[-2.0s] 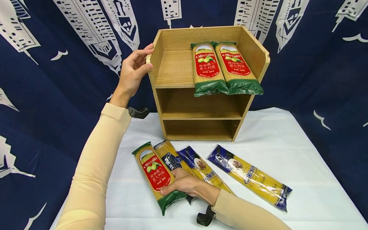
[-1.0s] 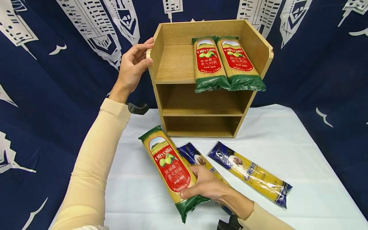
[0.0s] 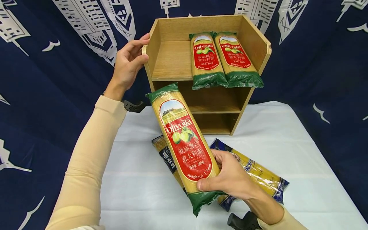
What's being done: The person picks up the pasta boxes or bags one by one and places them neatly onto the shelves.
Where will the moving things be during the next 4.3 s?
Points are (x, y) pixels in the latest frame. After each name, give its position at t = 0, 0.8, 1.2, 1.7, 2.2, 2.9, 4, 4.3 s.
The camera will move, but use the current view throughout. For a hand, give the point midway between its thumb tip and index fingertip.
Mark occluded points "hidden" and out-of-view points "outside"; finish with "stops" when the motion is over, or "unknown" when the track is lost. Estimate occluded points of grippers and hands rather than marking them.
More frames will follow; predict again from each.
green Olivoila spaghetti bag: (186, 144) (183, 120) (179, 109) (177, 93) (176, 86) (174, 86) (175, 75) (176, 69)
right hand: (198, 171) (187, 140) (182, 124) (179, 106) (179, 97) (185, 113) (177, 94) (178, 87)

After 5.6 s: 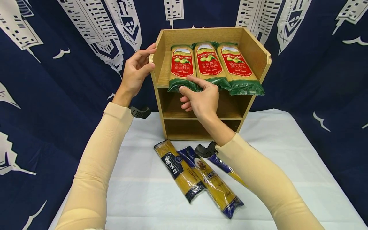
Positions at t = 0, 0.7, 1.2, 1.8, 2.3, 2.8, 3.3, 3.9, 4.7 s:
blue and yellow Ankara spaghetti bag: (235, 174) (235, 174) (235, 174) (235, 174) (235, 174) (235, 174) (251, 171) (251, 173) (250, 177)
right hand: (187, 81) (202, 105) (225, 126) (241, 140) (247, 157) (254, 165) (259, 176) (262, 184) (258, 193)

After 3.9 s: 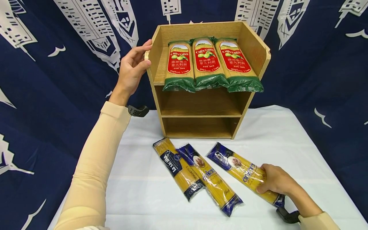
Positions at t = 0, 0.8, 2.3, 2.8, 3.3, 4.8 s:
blue and yellow Ankara spaghetti bag: (248, 173) (246, 179) (245, 185) (247, 182) (250, 179) (240, 139)
right hand: (262, 181) (257, 191) (256, 195) unknown

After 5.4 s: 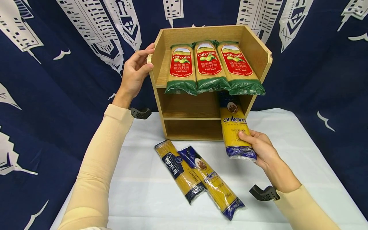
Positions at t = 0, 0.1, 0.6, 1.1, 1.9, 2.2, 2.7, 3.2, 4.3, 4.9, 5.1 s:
blue and yellow Ankara spaghetti bag: (235, 125) (235, 125) (235, 125) (234, 123) (232, 115) (232, 114) (232, 114) (231, 114) (230, 103) stops
right hand: (242, 130) (245, 132) (241, 149) (240, 143) (248, 139) (251, 149) (241, 154) (233, 145) (230, 127) (232, 133) (230, 141)

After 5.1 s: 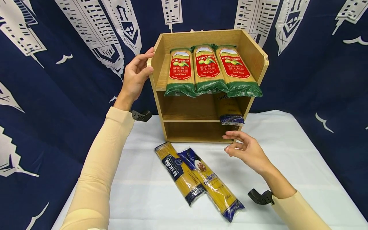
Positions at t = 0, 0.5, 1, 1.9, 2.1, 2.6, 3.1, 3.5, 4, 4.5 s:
right hand: (229, 142) (228, 163) (224, 184) (221, 198) (221, 200) (219, 197) (217, 196) (217, 197) (218, 198) (221, 193)

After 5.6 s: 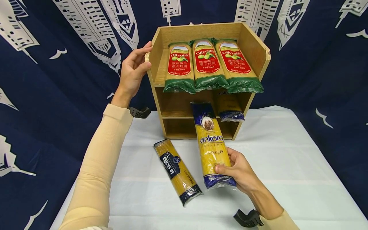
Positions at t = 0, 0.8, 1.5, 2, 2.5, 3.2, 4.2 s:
blue and yellow Ankara spaghetti bag: (212, 145) (210, 125) (209, 117) (209, 117) (209, 117) (207, 111) (207, 109)
right hand: (217, 159) (213, 139) (215, 131) (220, 139) (213, 142) (212, 130) (207, 143)

